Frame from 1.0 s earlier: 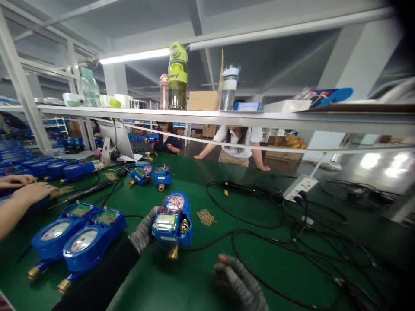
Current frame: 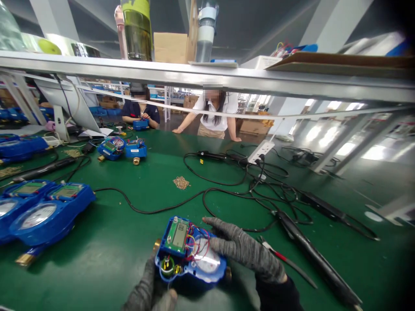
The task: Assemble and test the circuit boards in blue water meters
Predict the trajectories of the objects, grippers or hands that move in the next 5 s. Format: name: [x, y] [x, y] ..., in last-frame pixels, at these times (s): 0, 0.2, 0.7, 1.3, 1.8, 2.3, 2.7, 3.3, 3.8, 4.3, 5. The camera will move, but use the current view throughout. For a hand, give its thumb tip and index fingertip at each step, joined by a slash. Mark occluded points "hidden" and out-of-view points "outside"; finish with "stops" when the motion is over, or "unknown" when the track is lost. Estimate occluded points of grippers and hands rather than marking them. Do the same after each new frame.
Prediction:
LCD circuit board in blue tray: [177, 235] [188, 228] [193, 222] [193, 221] [193, 219] [193, 213] [192, 212] [190, 212] [197, 217] [194, 218] [195, 220]
red-handled cutting pliers: [280, 257] [280, 257] [280, 257] [280, 257] [280, 257] [280, 257] [280, 257] [280, 257] [277, 263] [289, 261] [224, 234]
right hand: [211, 242]/[203, 221] [208, 263]/[193, 231] [209, 232]/[205, 212] [201, 237]/[199, 211] [200, 242]/[199, 209] [198, 233]/[206, 201] [190, 233]/[205, 204] [213, 242]/[221, 211] [280, 282]/[280, 262] [283, 261]/[282, 248] [226, 227]/[222, 216]

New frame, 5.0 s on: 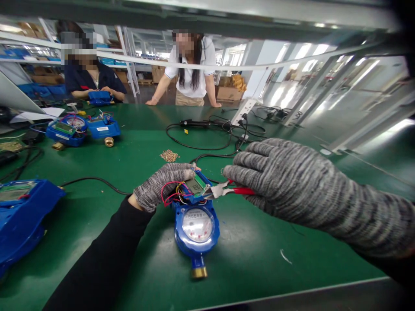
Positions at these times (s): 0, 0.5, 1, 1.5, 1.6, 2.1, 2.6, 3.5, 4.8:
red-handled cutting pliers: [232, 190] [229, 188] [227, 188] [226, 187] [225, 187] [225, 187] [228, 190] [226, 189] [224, 192]
right hand: [233, 183]/[227, 173] [227, 181]/[225, 174] [225, 179]/[223, 173] [222, 180]/[223, 174] [223, 180]/[224, 174] [220, 178]/[221, 173] [232, 177]/[225, 176] [222, 182]/[222, 179] [223, 182]/[220, 182]

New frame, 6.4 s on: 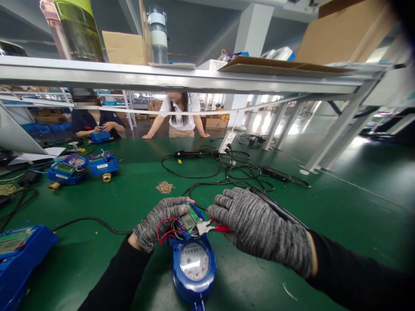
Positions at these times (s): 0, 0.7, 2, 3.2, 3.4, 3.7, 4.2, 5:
LCD circuit board in blue tray: [191, 218] [190, 218] [190, 218] [190, 216] [193, 214] [200, 218] [200, 213] [200, 212]
red-handled cutting pliers: [215, 227] [215, 227] [215, 227] [228, 241] [233, 243] [248, 251] [235, 250] [236, 248]
left hand: [193, 208]/[195, 202] [192, 208]/[195, 202] [191, 209]/[195, 203] [193, 218]/[187, 197] [194, 220]/[186, 198] [198, 227]/[194, 205] [197, 227]/[198, 207] [200, 229]/[204, 213]
right hand: [226, 229]/[215, 220] [223, 228]/[213, 218] [219, 227]/[213, 218] [234, 242]/[228, 234] [230, 244]/[229, 244] [244, 250]/[239, 258] [236, 259]/[232, 247] [239, 254]/[235, 243]

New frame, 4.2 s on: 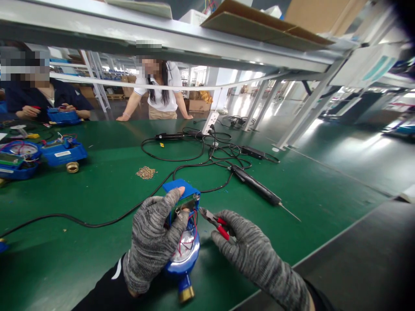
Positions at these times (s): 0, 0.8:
left hand: [181, 210]/[181, 189] [184, 212]/[187, 195]

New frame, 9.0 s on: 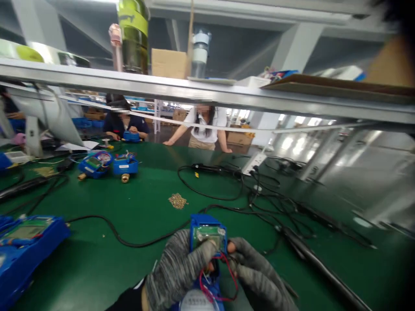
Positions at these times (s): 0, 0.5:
left hand: [218, 242]/[221, 248] [216, 242]/[216, 239]
right hand: [241, 263]/[238, 260] [233, 267]/[228, 257]

